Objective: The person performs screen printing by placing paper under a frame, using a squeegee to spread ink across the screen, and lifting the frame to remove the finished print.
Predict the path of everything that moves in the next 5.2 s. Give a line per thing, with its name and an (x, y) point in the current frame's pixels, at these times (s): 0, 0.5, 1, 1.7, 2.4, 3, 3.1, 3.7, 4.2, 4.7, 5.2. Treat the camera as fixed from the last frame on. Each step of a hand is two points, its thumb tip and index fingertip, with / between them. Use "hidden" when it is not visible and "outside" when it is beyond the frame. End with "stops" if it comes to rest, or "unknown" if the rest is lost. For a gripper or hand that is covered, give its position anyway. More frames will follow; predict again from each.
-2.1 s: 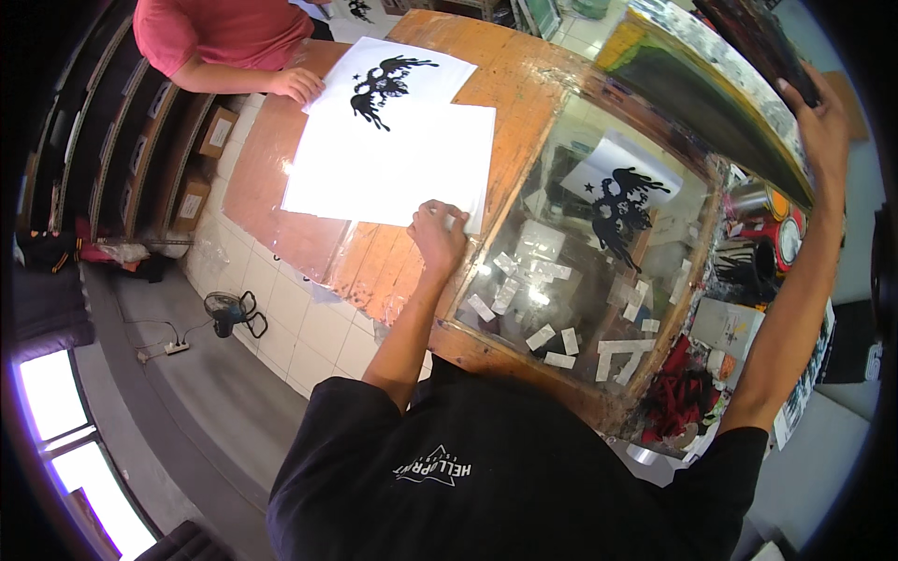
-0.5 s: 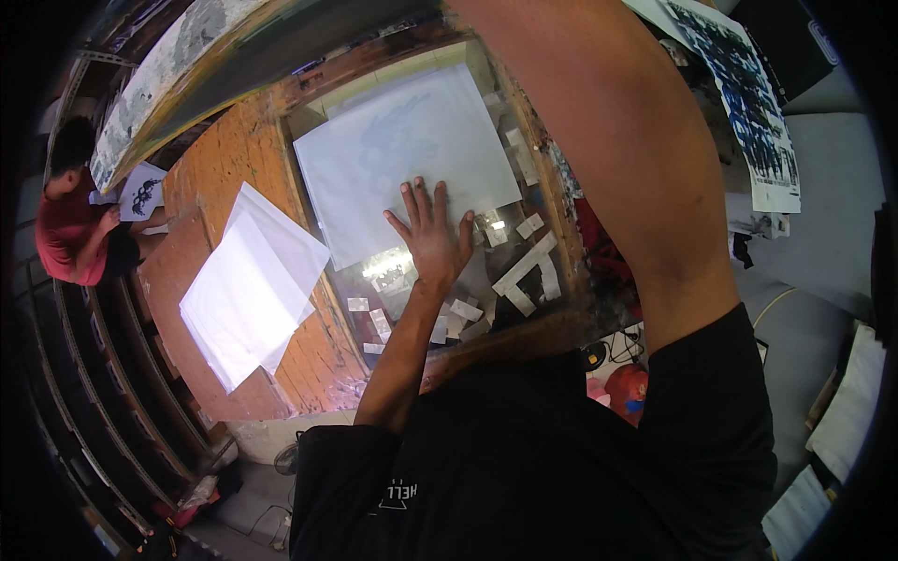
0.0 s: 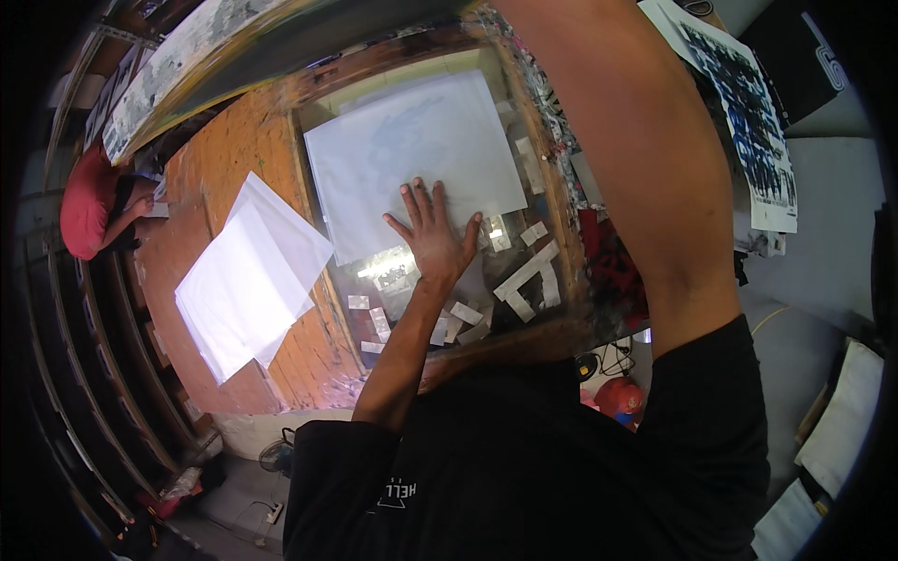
wooden screen printing frame: (288, 39) (299, 36) (400, 157) (404, 159) (404, 159) (400, 152) (401, 152) (382, 154) (312, 58) (349, 4) outside
ink-stained squeegee: hidden hidden (390, 128) (430, 240) (434, 226) (390, 82) (389, 67) (413, 234) outside outside outside
white paper sheet: (415, 161) (347, 224) hidden hidden hidden hidden hidden hidden (335, 200) (257, 203) (88, 241)
left hand: (476, 216)/(435, 185) (466, 214)/(421, 179) (407, 279)/(418, 274) (417, 279)/(418, 276) (408, 276)/(419, 263) (412, 289)/(418, 284) (412, 289)/(418, 284) (392, 298)/(387, 286) (352, 203)/(335, 212) (269, 211)/(272, 224) (230, 282)/(215, 289)
right hand: outside outside (406, 128)/(383, 111) (451, 260)/(419, 236) (440, 234)/(401, 203) (394, 98)/(362, 66) (389, 82)/(359, 52) (431, 238)/(399, 214) outside outside outside

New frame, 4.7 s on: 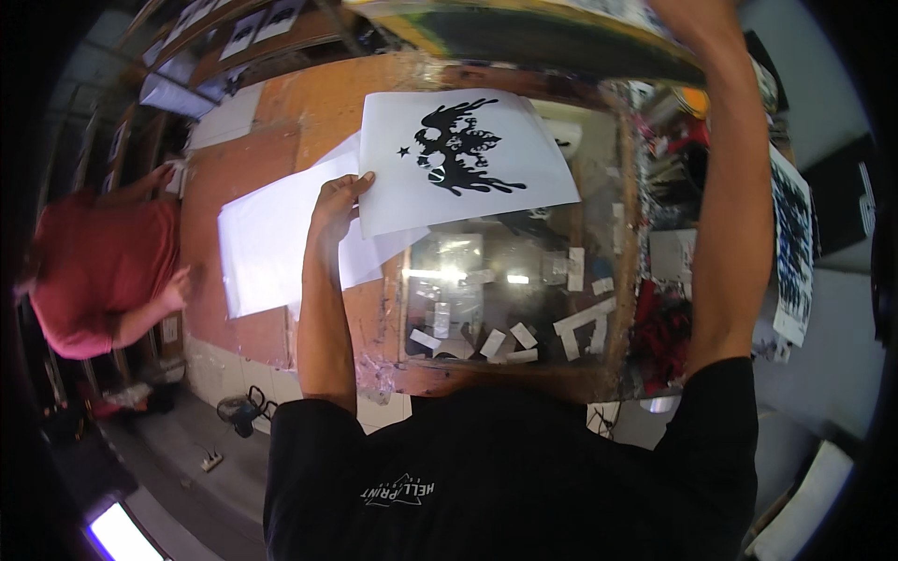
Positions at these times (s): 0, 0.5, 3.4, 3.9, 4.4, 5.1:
wooden screen printing frame: (540, 31) (565, 34) hidden (483, 28) (528, 178) (522, 178)
ink-stained squeegee: outside outside hidden hidden (542, 192) (528, 168)
white paper sheet: (460, 157) (229, 123) stops
white paper sheet: (312, 224) (312, 224) (530, 190) (526, 190) hidden hidden
left hand: (373, 173)/(369, 186) (294, 223)/(274, 223) (558, 253)/(544, 215) (559, 251)/(544, 211) (475, 286)/(487, 280) (484, 292)/(486, 292)

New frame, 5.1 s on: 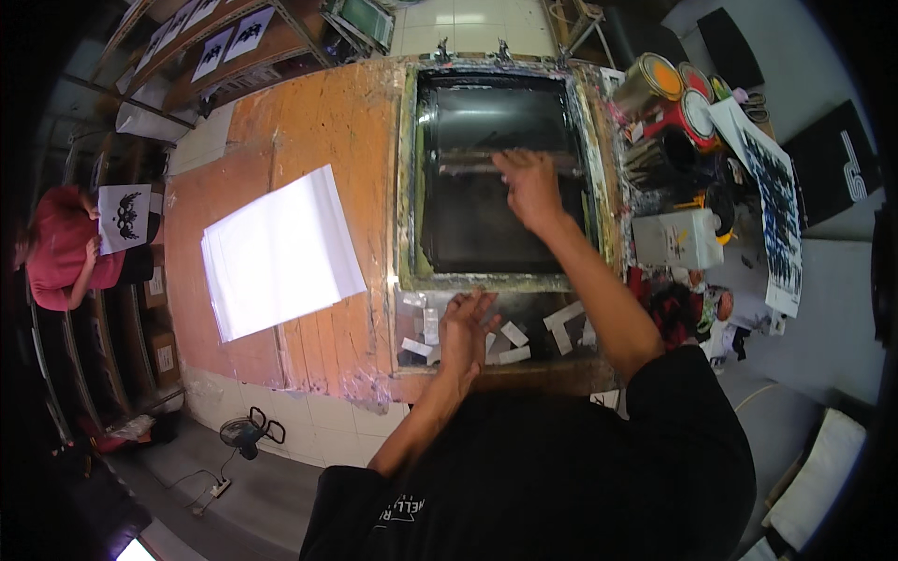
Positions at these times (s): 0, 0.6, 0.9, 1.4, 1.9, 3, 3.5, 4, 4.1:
wooden screen printing frame: (502, 175) (507, 179) (507, 179) (504, 175) (506, 176) hidden hidden (560, 17) (556, 15)
ink-stained squeegee: (508, 164) (510, 234) (506, 247) (502, 129) (502, 170) hidden hidden outside outside
white paper sheet: hidden hidden hidden hidden hidden (510, 185) (323, 191) (285, 211) (285, 211)
white paper sheet: (283, 252) (283, 252) (283, 252) (283, 252) (283, 252) (283, 252) (283, 252) (280, 278) (280, 280)
left hand: (472, 293)/(474, 293) (465, 284)/(470, 275) (463, 285)/(465, 278) (464, 295)/(472, 291) (469, 297)/(466, 296) (433, 181)/(438, 190) (245, 228)/(241, 234) (363, 273)/(351, 273) (358, 272)/(352, 272)
right hand: (514, 182)/(496, 155) (510, 243)/(493, 198) (507, 251)/(487, 215) (502, 141)/(485, 101) (505, 176)/(486, 139) unknown

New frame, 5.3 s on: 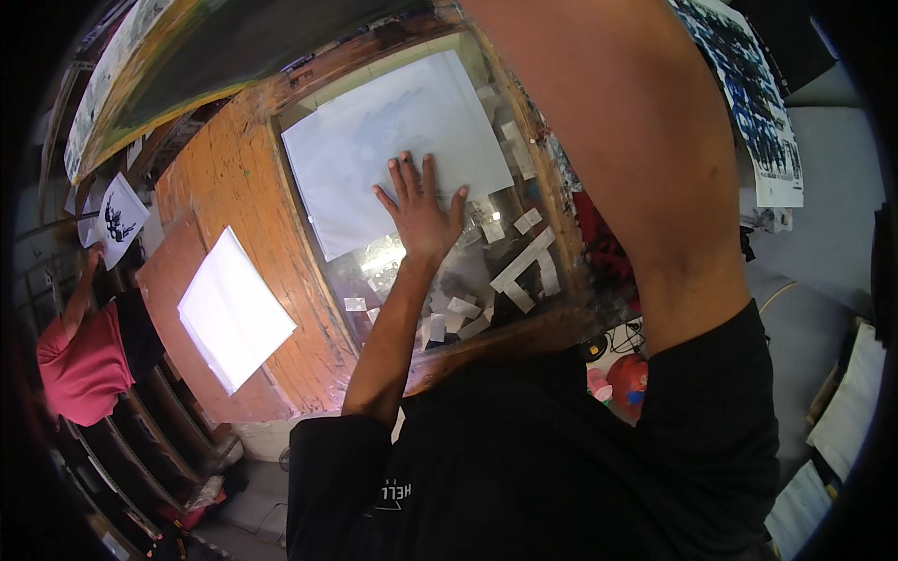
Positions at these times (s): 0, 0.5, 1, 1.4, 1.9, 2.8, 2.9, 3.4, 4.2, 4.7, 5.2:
wooden screen printing frame: hidden hidden (242, 45) (365, 150) (386, 148) (388, 154) (388, 154) (383, 155) (371, 156) (331, 149) (341, 6)
ink-stained squeegee: hidden hidden hidden (350, 193) (360, 57) (420, 211) (421, 211) (405, 181) (383, 146) (259, 152) (240, 0)
white paper sheet: (396, 151) (398, 158) (397, 156) hidden hidden hidden hidden hidden hidden (396, 224) (396, 153)
left hand: (462, 189)/(425, 157) (466, 205)/(433, 174) (464, 202)/(429, 172) (372, 304)/(373, 269) (405, 278)/(410, 280) (403, 269)/(409, 257) (401, 270)/(409, 257) (404, 275)/(412, 263) (406, 285)/(406, 285) (318, 245)/(336, 240) (329, 202)/(340, 208)

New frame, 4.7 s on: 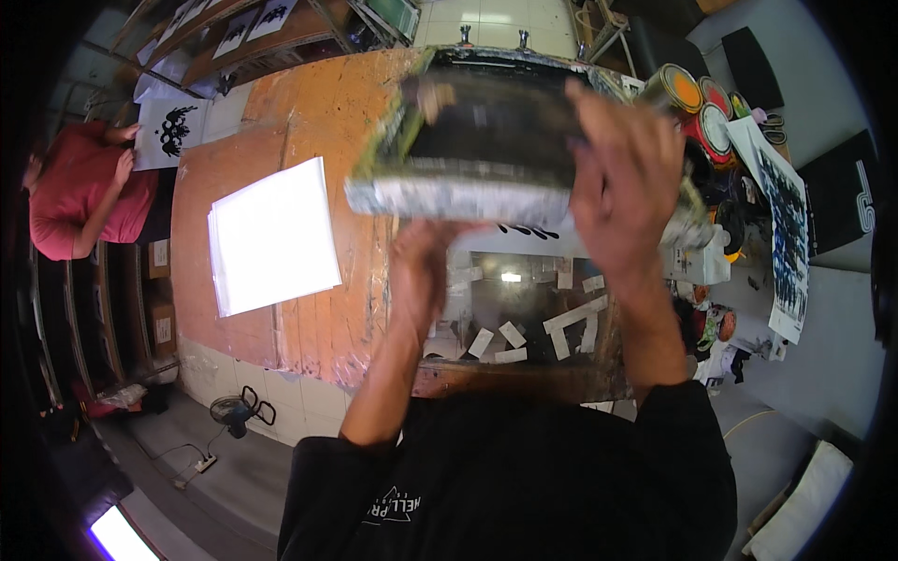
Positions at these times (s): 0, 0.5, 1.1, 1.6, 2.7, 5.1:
wooden screen printing frame: (512, 147) (557, 42) (558, 13) (569, 12) (552, 33) (446, 17)
ink-stained squeegee: (512, 112) outside outside outside hidden hidden
white paper sheet: (522, 236) (514, 180) (125, 174) stops
white paper sheet: (275, 237) (275, 237) (275, 237) (275, 237) (285, 243) (512, 185)
left hand: (442, 218)/(457, 223) (439, 189)/(443, 200) (234, 222)/(215, 222) (384, 283)/(363, 272) (347, 261)/(341, 266) (548, 250)/(534, 213)
right hand: (590, 145)/(574, 97) outside outside outside outside outside

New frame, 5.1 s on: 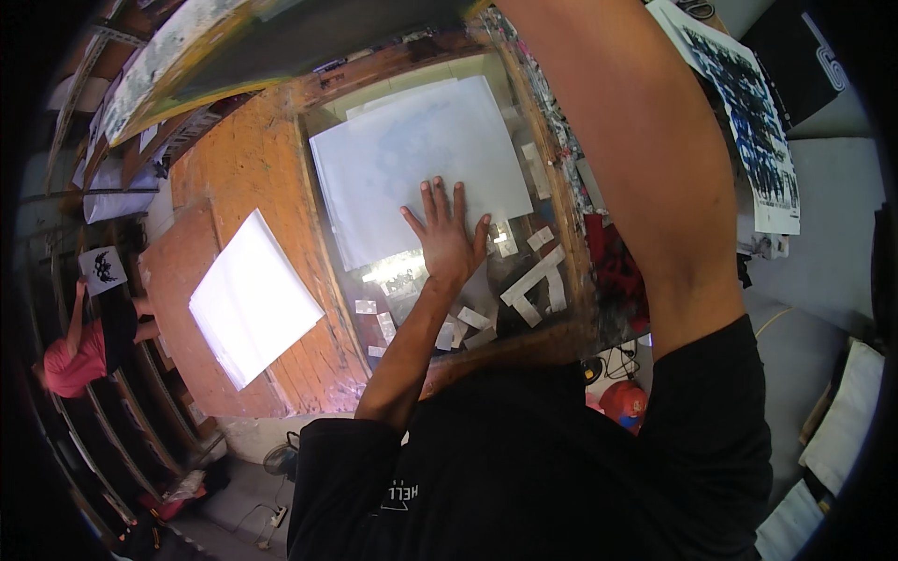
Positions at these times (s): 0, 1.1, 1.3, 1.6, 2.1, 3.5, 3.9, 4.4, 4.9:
wooden screen printing frame: (281, 45) outside (393, 8) (383, 141) (419, 159) (416, 163) (414, 161) stops
ink-stained squeegee: hidden outside outside (363, 158) (397, 81) (443, 229) (420, 159) (395, 70) (426, 236)
right hand: outside outside outside (407, 172)/(370, 150) (415, 88)/(388, 73) (449, 237)/(411, 204) (428, 175)/(391, 140) (395, 84)/(366, 54) (444, 238)/(414, 213)

